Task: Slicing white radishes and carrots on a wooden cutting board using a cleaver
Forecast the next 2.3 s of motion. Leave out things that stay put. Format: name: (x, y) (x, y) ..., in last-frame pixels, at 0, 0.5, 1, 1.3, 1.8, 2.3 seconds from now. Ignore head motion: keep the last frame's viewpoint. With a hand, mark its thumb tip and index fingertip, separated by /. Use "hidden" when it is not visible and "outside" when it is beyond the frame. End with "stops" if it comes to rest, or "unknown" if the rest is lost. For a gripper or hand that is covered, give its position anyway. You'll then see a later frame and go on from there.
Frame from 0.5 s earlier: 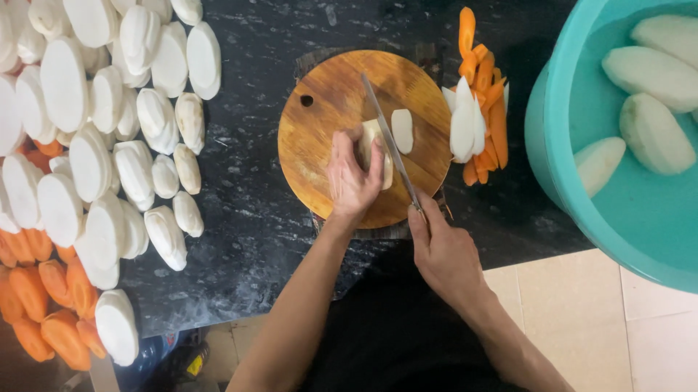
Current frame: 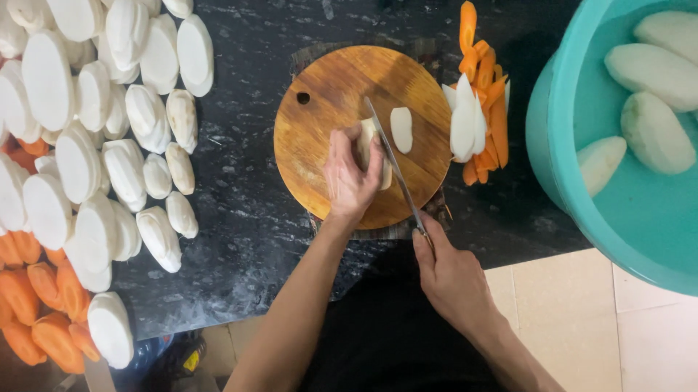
steel cleaver: (397, 169) (387, 142) (389, 148) (396, 167) (386, 144) (386, 149)
right hand: (416, 238)/(416, 211) (405, 204)/(405, 192) (409, 216)/(407, 198) (416, 233)/(417, 215) (407, 205)/(406, 193) (406, 218)/(406, 199)

